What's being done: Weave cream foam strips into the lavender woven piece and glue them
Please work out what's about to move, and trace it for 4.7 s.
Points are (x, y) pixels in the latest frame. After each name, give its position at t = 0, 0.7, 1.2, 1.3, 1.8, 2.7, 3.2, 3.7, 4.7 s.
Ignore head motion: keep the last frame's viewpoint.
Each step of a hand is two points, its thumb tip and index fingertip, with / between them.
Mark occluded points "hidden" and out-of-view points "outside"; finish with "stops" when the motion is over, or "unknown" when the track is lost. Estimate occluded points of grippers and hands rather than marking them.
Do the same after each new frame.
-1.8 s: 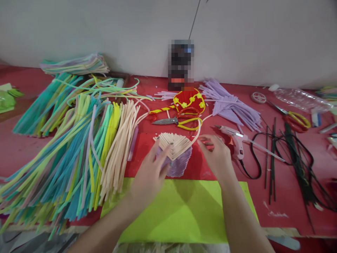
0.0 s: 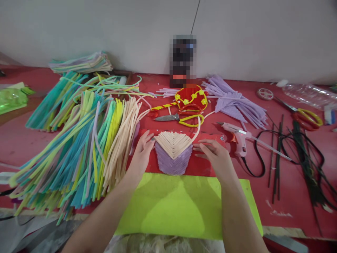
left hand: (153, 140)/(149, 130) (159, 144)/(153, 129) (184, 177)/(184, 155) (184, 177)/(184, 155) (183, 175)/(185, 153) stops
right hand: (199, 143)/(200, 144) (201, 143)/(201, 142) (197, 143)/(193, 140) (196, 143)/(192, 140) (195, 144)/(194, 142) (197, 143)/(196, 140) stops

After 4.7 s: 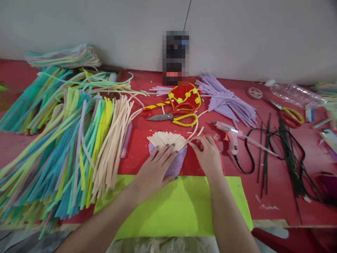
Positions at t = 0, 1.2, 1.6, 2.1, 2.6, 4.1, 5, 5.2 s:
right hand: (191, 142)/(192, 141) (189, 144)/(188, 143) (188, 145)/(188, 142) (188, 145)/(189, 141) (184, 147)/(182, 145) (172, 156)/(168, 149) stops

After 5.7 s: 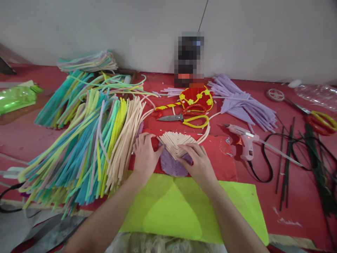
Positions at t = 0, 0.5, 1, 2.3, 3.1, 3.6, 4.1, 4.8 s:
pink hot glue gun: (245, 137) (245, 137) (245, 137) (245, 137) (245, 137) (249, 138) (262, 134) (248, 134)
left hand: (160, 146)/(155, 137) (160, 146)/(157, 137) (158, 145)/(157, 137) (176, 157)/(170, 140) (185, 170)/(181, 145) (183, 175)/(186, 149) (174, 156)/(178, 149) (174, 158)/(177, 155)
right hand: (179, 157)/(178, 147) (179, 157)/(178, 147) (179, 157)/(178, 147) (183, 156)/(178, 148) (247, 142)/(249, 142) (249, 142)/(250, 145) (258, 143)/(260, 141) (234, 140)/(248, 139)

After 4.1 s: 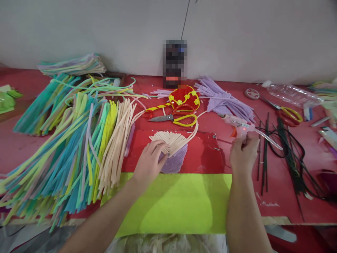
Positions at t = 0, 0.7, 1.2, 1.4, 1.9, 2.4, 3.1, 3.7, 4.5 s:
pink hot glue gun: (240, 128) (229, 128) (226, 129) (225, 129) (224, 129) (211, 130) (198, 132) (194, 131) (194, 134)
long cream strip: (185, 143) (185, 143) (185, 142) (185, 142) (186, 142) (185, 142) (185, 142) (185, 143) (186, 151)
left hand: (166, 154)/(169, 147) (167, 157)/(169, 153) (168, 158)/(171, 155) (168, 158)/(171, 155) (169, 158)/(173, 155) (170, 159)/(174, 153) stops
right hand: (239, 136)/(241, 135) (219, 135)/(231, 134) (213, 137)/(229, 134) (213, 137)/(228, 135) (214, 137)/(227, 134) (206, 139)/(214, 137) (196, 141)/(202, 139) (192, 141)/(199, 137) (193, 143)/(199, 138)

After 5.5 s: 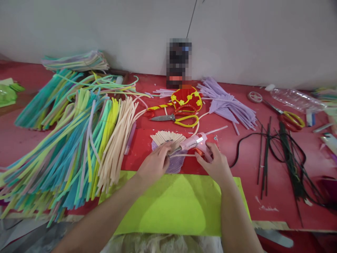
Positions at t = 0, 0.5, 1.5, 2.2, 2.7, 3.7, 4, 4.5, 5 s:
pink hot glue gun: (197, 142) (197, 144) (195, 145) (197, 145) (199, 145) (205, 143) (207, 143) (209, 142) (211, 141)
right hand: (196, 153)/(202, 147) (198, 156)/(204, 149) (196, 157)/(202, 152) (200, 158)/(204, 153) (202, 157)/(207, 153) (206, 156)/(211, 151) (207, 155)/(212, 150) (208, 154)/(214, 150) (211, 153)/(216, 149)

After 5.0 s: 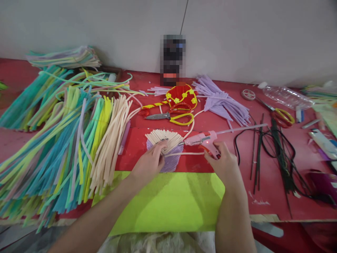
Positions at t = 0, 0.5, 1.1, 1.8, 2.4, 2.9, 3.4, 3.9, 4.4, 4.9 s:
pink hot glue gun: (206, 139) (209, 139) (210, 139) (236, 137) (233, 138) (230, 138) stops
long cream strip: (184, 154) (184, 154) (184, 153) (185, 142) (182, 141) stops
left hand: (161, 157)/(168, 147) (161, 157)/(168, 147) (160, 156)/(168, 147) (160, 157)/(167, 146) (161, 156)/(167, 145) (161, 156)/(169, 145) (160, 159)/(169, 145) (159, 157)/(168, 146) (159, 157)/(168, 147) (161, 157)/(171, 153)
right hand: (205, 151)/(210, 147) (207, 150)/(213, 146) (208, 150)/(214, 146) (226, 143)/(237, 146) (228, 138)/(231, 137) (187, 133)/(192, 134) (189, 133)/(190, 133) (185, 137)/(184, 135) (187, 138)/(186, 135) (188, 137)/(187, 135)

